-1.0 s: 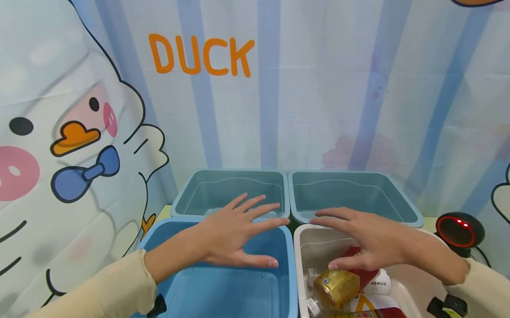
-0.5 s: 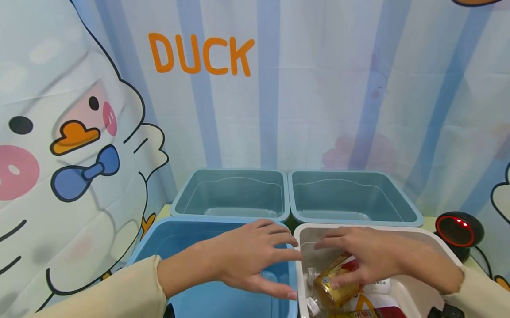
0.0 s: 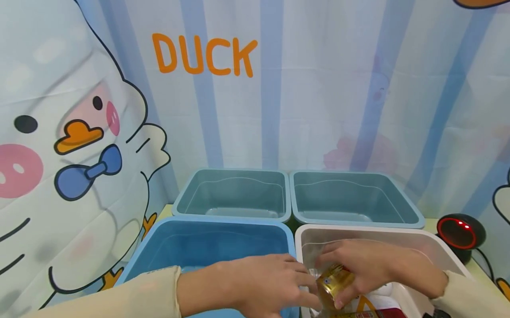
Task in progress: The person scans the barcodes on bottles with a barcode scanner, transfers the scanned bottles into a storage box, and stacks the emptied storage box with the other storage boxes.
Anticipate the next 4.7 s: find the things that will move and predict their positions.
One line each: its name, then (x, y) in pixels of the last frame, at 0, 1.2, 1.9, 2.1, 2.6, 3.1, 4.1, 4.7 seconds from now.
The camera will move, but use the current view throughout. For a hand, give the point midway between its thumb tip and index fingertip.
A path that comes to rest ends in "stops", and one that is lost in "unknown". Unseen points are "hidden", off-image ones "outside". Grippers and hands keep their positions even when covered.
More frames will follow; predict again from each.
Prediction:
tea bottle with gold and red label and white cap: (340, 282) (341, 285) (362, 258) (363, 252) (372, 231) (391, 214) (435, 181) (451, 178)
left hand: (307, 307) outside stops
right hand: (317, 276) (320, 285) (321, 248) (324, 239) (341, 210) (368, 189) (417, 152) (433, 149)

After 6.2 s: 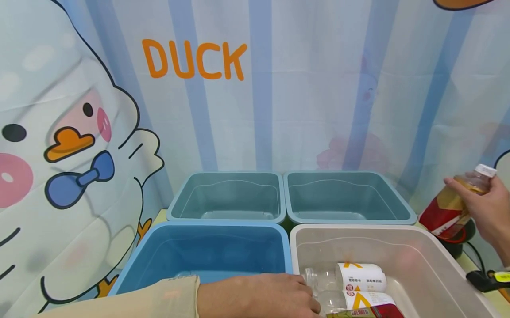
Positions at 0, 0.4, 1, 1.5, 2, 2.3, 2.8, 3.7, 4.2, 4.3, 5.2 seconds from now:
tea bottle with gold and red label and white cap: (455, 204) (458, 207) (458, 211) (457, 215) (456, 213) (459, 207) (454, 190) (396, 182) (358, 182) (354, 186) (351, 193)
right hand: (444, 173) (446, 175) (439, 181) (436, 186) (435, 185) (438, 178) (427, 162) (362, 173) (333, 183) (330, 187) (319, 199)

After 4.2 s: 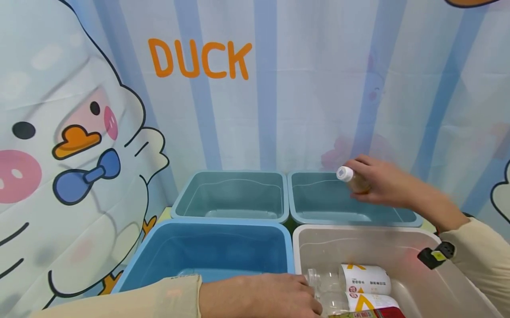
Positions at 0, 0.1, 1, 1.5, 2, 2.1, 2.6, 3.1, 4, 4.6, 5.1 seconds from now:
tea bottle with gold and red label and white cap: (363, 184) (359, 188) (357, 194) (350, 210) (334, 218) stops
right hand: (338, 184) (334, 187) (323, 200) (324, 203) (324, 204) (324, 204) (323, 216) (320, 239) (317, 297) (317, 310) (324, 315)

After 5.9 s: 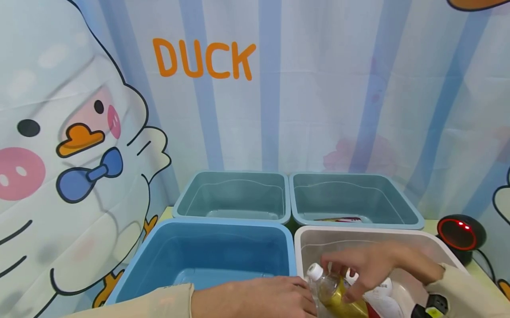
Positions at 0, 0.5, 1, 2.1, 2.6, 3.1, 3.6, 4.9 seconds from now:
tea bottle with gold and red label and white cap: (343, 299) (350, 278) (349, 252) (380, 215) (392, 204) (407, 189) (421, 177) (444, 183)
right hand: (327, 276) (328, 248) (334, 219) (356, 189) (371, 178) (384, 163) (403, 151) (422, 156)

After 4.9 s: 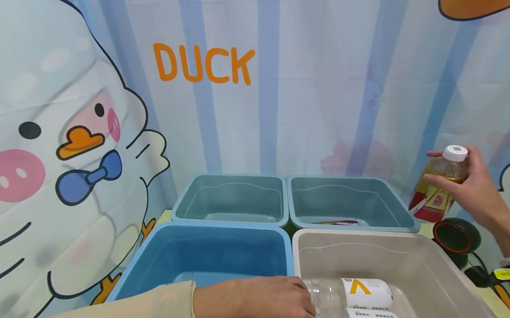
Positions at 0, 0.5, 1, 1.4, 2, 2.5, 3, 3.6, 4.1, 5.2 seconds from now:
tea bottle with gold and red label and white cap: (437, 186) (443, 188) (455, 202) (459, 211) (457, 226) (459, 225) (460, 215) (455, 202) (444, 192) (368, 195)
right hand: (417, 160) (430, 166) (442, 176) (437, 184) (430, 198) (433, 199) (441, 187) (447, 175) (421, 169) (341, 193)

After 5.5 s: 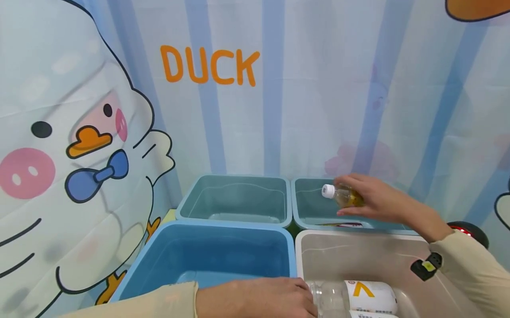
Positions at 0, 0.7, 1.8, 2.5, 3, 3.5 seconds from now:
tea bottle with gold and red label and white cap: (356, 199) (346, 201) (326, 216) stops
right hand: (328, 198) (320, 203) (315, 228) (315, 264) (316, 279) (320, 283)

